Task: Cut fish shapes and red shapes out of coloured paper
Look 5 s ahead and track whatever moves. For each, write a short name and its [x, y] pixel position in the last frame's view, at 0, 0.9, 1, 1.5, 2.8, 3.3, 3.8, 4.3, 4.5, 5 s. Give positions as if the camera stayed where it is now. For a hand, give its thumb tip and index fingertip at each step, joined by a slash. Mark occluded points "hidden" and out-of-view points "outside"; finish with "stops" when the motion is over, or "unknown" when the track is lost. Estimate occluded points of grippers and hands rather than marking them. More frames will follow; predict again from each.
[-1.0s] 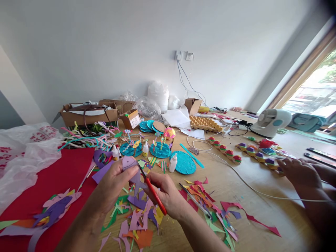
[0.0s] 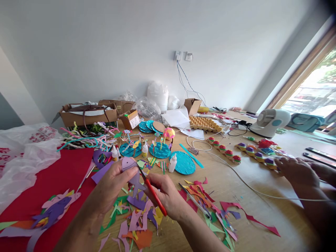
red-handled scissors: [151, 188] [150, 187] [152, 186] [155, 158] [159, 159] [165, 162] [173, 161] [168, 164] [161, 163] [162, 149]
lilac paper fish cutout: [131, 169] [131, 170] [131, 170] [137, 179] [133, 162] [139, 165] [147, 162] [142, 169] [141, 178] [139, 165]
left hand: [139, 167]/[136, 176] [139, 168]/[134, 176] [139, 168]/[134, 175] [149, 178]/[141, 183] [130, 158]/[131, 164] [131, 157]/[131, 163] [118, 150]/[127, 159] [129, 156]/[132, 157] [139, 169]/[137, 172] [145, 168]/[143, 167]
right hand: [137, 186]/[151, 194] [138, 186]/[151, 194] [140, 183]/[151, 193] [136, 173]/[147, 163] [142, 167]/[150, 163] [150, 169]/[156, 165] [156, 166]/[163, 163] [152, 171]/[159, 167] [149, 173]/[156, 170] [145, 159]/[153, 156]

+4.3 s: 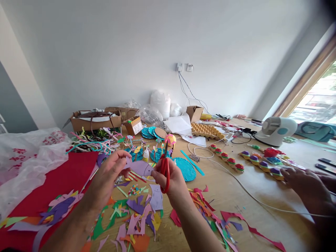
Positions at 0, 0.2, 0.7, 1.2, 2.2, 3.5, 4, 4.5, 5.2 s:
red-handled scissors: [165, 167] [158, 166] [159, 153] [157, 162] [169, 192] [170, 191] [174, 190] [179, 183] [173, 182]
lilac paper fish cutout: [139, 167] [138, 175] [136, 165] [140, 162] [66, 206] stops
lilac paper piece with drawn fish outline: [156, 197] [156, 197] [156, 197] [156, 197] [156, 197] [157, 199] [163, 197] [166, 191] [158, 185]
left hand: [129, 158]/[132, 159] [138, 170]/[136, 173] [144, 170]/[142, 169] [148, 163]/[146, 164] [65, 196]/[73, 192] [159, 193]/[160, 187] [162, 195]/[166, 188] [145, 222]/[155, 215] [162, 189]/[161, 184]
right hand: [150, 172]/[156, 170] [147, 174]/[154, 172] [144, 161]/[151, 158] [141, 170]/[149, 164] [158, 201]/[164, 197] [168, 196]/[174, 196] [163, 195]/[169, 191] [170, 190]/[173, 186] [161, 188]/[166, 184]

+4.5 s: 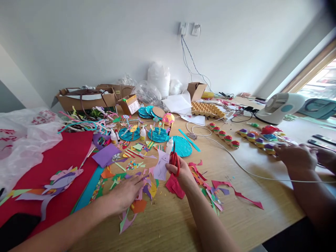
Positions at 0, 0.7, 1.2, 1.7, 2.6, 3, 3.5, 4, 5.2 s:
red-handled scissors: [174, 159] [169, 158] [155, 143] [153, 141] [139, 158] [138, 159] stops
lilac paper piece with drawn fish outline: [161, 166] [152, 161] [133, 149] [124, 138] [100, 132] [97, 131] [99, 131] stops
left hand: [142, 191]/[151, 185] [157, 164]/[156, 160] [144, 149]/[144, 147] [136, 144]/[137, 143] [123, 138]/[123, 138] [121, 136]/[121, 137] [123, 137]/[122, 140] [124, 138]/[122, 139] [125, 138]/[124, 138]
right hand: [166, 165]/[168, 162] [156, 163]/[161, 160] [139, 150]/[148, 145] [137, 147]/[145, 142] [132, 155]/[140, 163] [129, 158]/[137, 166] [126, 157]/[137, 168] [126, 156]/[138, 168] [131, 160]/[138, 168]

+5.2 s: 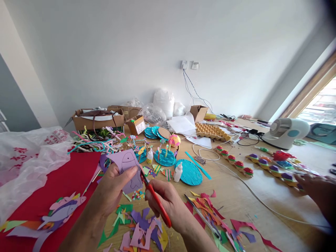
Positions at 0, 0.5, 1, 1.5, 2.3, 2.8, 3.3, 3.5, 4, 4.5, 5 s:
left hand: [141, 167]/[139, 167] [141, 167]/[139, 165] [141, 168]/[140, 168] [141, 170]/[140, 171] [140, 170]/[141, 171] [140, 172]/[142, 172] [140, 170]/[142, 174] [140, 171]/[142, 173] [139, 170]/[139, 174] [138, 170]/[138, 174] [140, 167]/[139, 170]

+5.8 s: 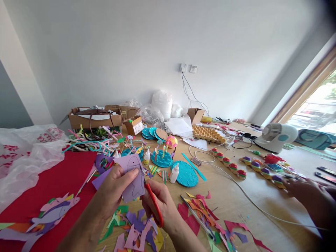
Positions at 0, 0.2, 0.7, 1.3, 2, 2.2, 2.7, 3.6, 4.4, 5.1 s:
lilac paper piece with drawn fish outline: [132, 177] [132, 177] [132, 178] [133, 178] [133, 182] [132, 182] [129, 183] [129, 184] [129, 186] [127, 188]
left hand: [142, 169]/[137, 176] [142, 169]/[138, 175] [141, 168]/[138, 175] [142, 170]/[137, 175] [140, 168]/[136, 177] [139, 169]/[136, 178] [139, 169]/[134, 174] [139, 166]/[137, 171] [139, 167]/[138, 170] [141, 170]/[138, 177]

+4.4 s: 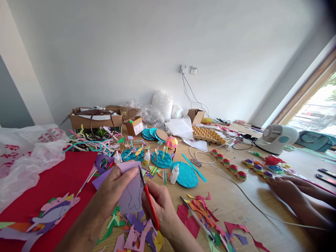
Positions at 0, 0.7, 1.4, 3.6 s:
red-handled scissors: [149, 198] [149, 198] [150, 198] [152, 206]
lilac paper piece with drawn fish outline: [129, 186] [127, 188] [124, 191] hidden
left hand: [139, 168]/[138, 170] [141, 171]/[138, 177] [138, 173]/[137, 173] unknown
right hand: [139, 191]/[148, 206] [139, 192]/[147, 207] [140, 194]/[150, 208] [141, 205]/[156, 213]

